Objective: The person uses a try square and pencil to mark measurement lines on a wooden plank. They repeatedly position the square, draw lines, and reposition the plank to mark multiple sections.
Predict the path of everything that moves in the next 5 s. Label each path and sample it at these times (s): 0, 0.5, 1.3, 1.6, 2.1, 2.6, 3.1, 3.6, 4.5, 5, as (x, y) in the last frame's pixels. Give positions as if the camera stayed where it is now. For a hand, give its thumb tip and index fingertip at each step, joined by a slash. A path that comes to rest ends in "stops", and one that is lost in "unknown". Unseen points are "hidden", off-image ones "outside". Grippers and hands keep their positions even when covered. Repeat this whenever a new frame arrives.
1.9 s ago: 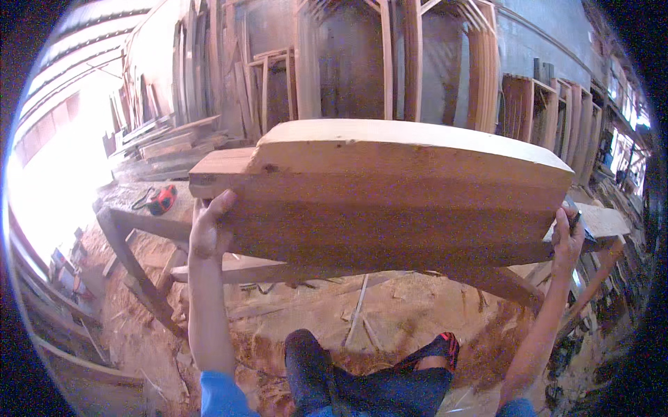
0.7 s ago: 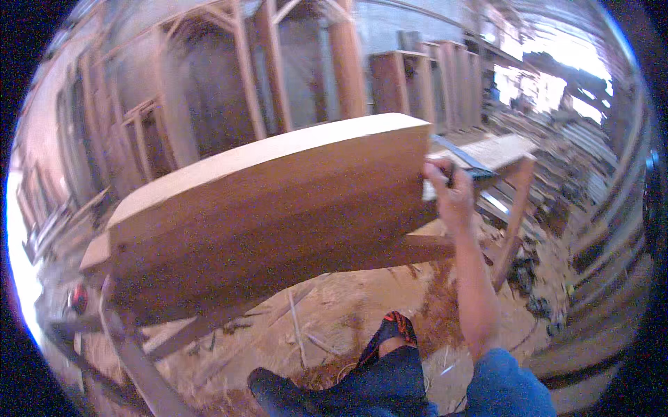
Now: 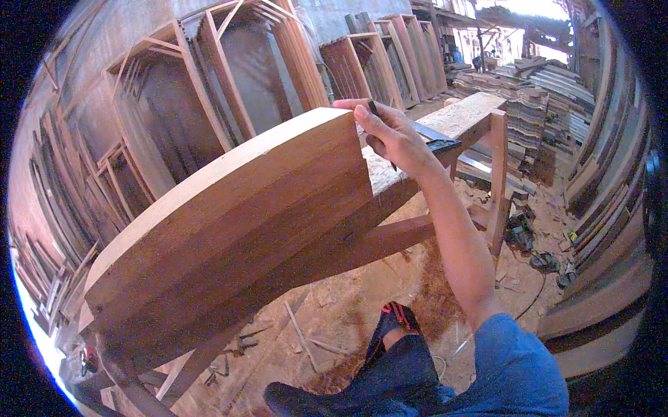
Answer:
stack of wooden planks: (232, 227) (233, 229) (230, 233) (226, 233) (228, 224) (229, 224) (229, 223) (229, 224) (226, 235) (211, 243)
dark pencil: (381, 130) (371, 121) (368, 119) (371, 126) (382, 152) (381, 151) (381, 150) (384, 156) (395, 182) (415, 154)
left hand: (99, 334)/(96, 325) (95, 310)/(69, 264) (105, 322)/(92, 263) (103, 317)/(93, 259) (102, 317)/(93, 259) (101, 316)/(90, 260) (102, 318)/(88, 260) (102, 316)/(89, 260) (93, 332)/(62, 323) (129, 337)/(85, 321)
right hand: (352, 117)/(342, 111) (347, 147)/(331, 109) (347, 148)/(331, 109) (345, 148)/(333, 111) (344, 158)/(350, 144) (344, 155)/(351, 139) (345, 155)/(351, 141) (350, 160)/(352, 146) (360, 189)/(369, 171) (389, 168)/(391, 156)

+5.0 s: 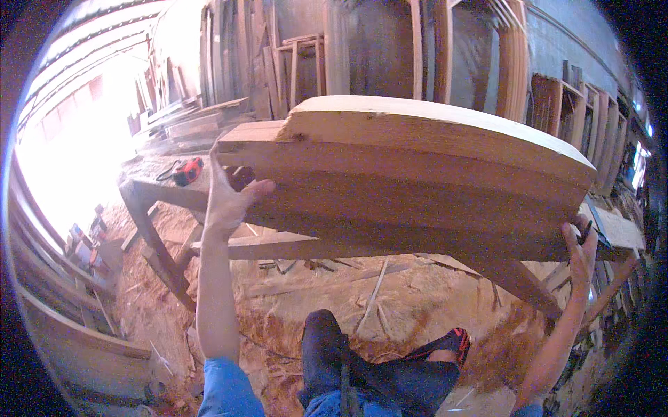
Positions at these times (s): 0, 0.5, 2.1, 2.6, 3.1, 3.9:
stack of wooden planks: (412, 169) (420, 168) (433, 172) (449, 172) stops
metal try square with black handle: (599, 229) (599, 229) (599, 229) (597, 226) (595, 270) (492, 326)
dark pencil: (586, 231) (586, 242) hidden (599, 263) (583, 306) hidden
left hand: (273, 183)/(223, 138) (327, 203)/(266, 159) (260, 190)/(245, 182) (235, 187)/(233, 184) (234, 189)/(230, 179) (468, 344)/(499, 281)
right hand: (567, 226)/(570, 218) (567, 231)/(571, 222) (564, 232)/(571, 224) (600, 256)/(609, 240) (578, 308)/(590, 291) (500, 337)/(512, 324)

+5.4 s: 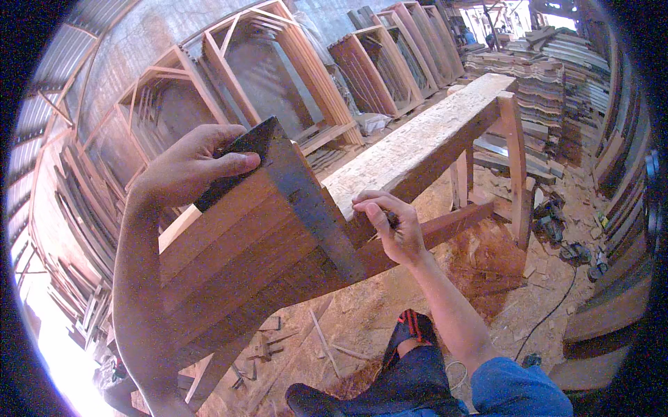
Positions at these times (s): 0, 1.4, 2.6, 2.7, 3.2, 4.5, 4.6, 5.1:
metal try square with black handle: (290, 179) (292, 179) (293, 184) (294, 183) (298, 176) (269, 197) stops
dark pencil: (390, 218) (392, 220) (390, 252) (393, 246) (394, 242) (392, 187) stops
left hand: (256, 162)/(257, 164) (259, 160)/(260, 160) (257, 166)/(263, 161) (260, 166)/(265, 160) (260, 160)/(266, 157) (231, 183)/(241, 177) stops
right hand: (368, 207)/(359, 209) (369, 207)/(359, 211) (377, 239)/(379, 235) (384, 243)/(385, 238) (382, 236)/(387, 235) (382, 188)/(375, 185) stops

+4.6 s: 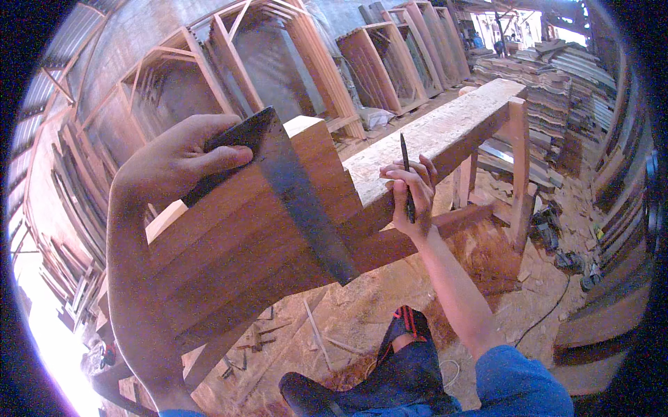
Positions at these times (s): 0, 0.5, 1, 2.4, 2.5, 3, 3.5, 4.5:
dark pencil: (407, 177) (408, 179) (408, 177) (348, 172) (358, 195) (354, 166) (399, 265) (420, 281)
right hand: (399, 178)/(391, 175) (398, 179)/(390, 177) (397, 179)/(390, 177) (349, 171)/(363, 178) (360, 195)/(376, 202) (352, 172)/(367, 174) (400, 262)/(415, 267) (422, 277)/(432, 282)

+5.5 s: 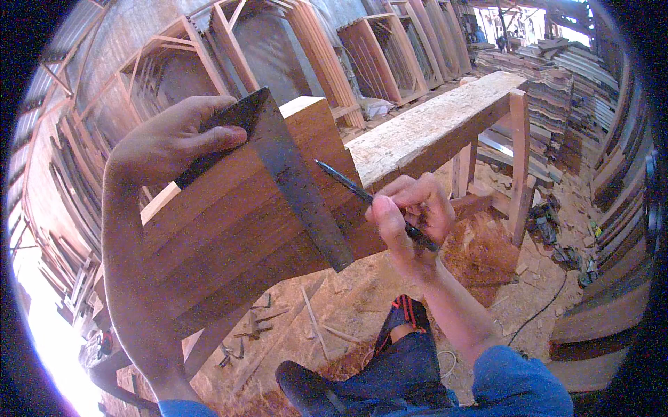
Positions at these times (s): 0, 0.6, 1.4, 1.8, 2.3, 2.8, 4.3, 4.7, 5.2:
metal try square with black handle: (280, 158) (279, 156) (265, 162) (168, 230) (235, 403) outside (131, 262) (123, 69) (392, 124)
dark pencil: (376, 204) (352, 175) (389, 262) hidden hidden hidden hidden hidden hidden
left hand: (246, 137)/(257, 133) (245, 137)/(253, 134) (243, 139)/(254, 126) (186, 227)/(191, 212) (244, 414)/(250, 409) outside (189, 123)/(185, 221) (197, 226)/(198, 284) (170, 264)/(189, 312)
right hand: (376, 202)/(396, 205) (346, 174)/(367, 185) (389, 259)/(402, 263) (393, 334)/(392, 327) (406, 348)/(402, 344) (392, 393)/(392, 388) (153, 182)/(161, 195) (182, 18)/(194, 28) (434, 118)/(417, 109)

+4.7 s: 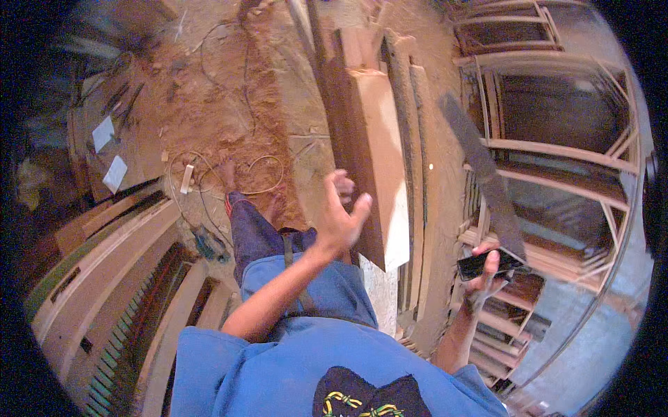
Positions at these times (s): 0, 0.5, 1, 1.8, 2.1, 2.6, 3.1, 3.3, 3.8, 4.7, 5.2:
stack of wooden planks: (371, 156) (371, 156) (371, 156) (373, 142) stops
metal try square with black handle: (496, 203) (397, 277) (392, 269) (373, 277) stops
dark pencil: hidden hidden hidden (400, 173) (402, 173) (405, 173) (405, 173) (405, 173) (404, 171) (414, 254) (407, 253)
left hand: (367, 198)/(345, 173) (368, 145)/(339, 129) (371, 149)/(350, 133) (378, 150)/(361, 139) stops
right hand: (493, 257)/(490, 252) (380, 299)/(391, 295) (367, 299)/(379, 287) (370, 185)/(411, 150) (372, 182)/(412, 148) (373, 182)/(412, 150) (376, 181)/(411, 150) (375, 182)/(411, 150) (373, 180)/(412, 149) (384, 262)/(420, 231) (379, 262)/(417, 237)

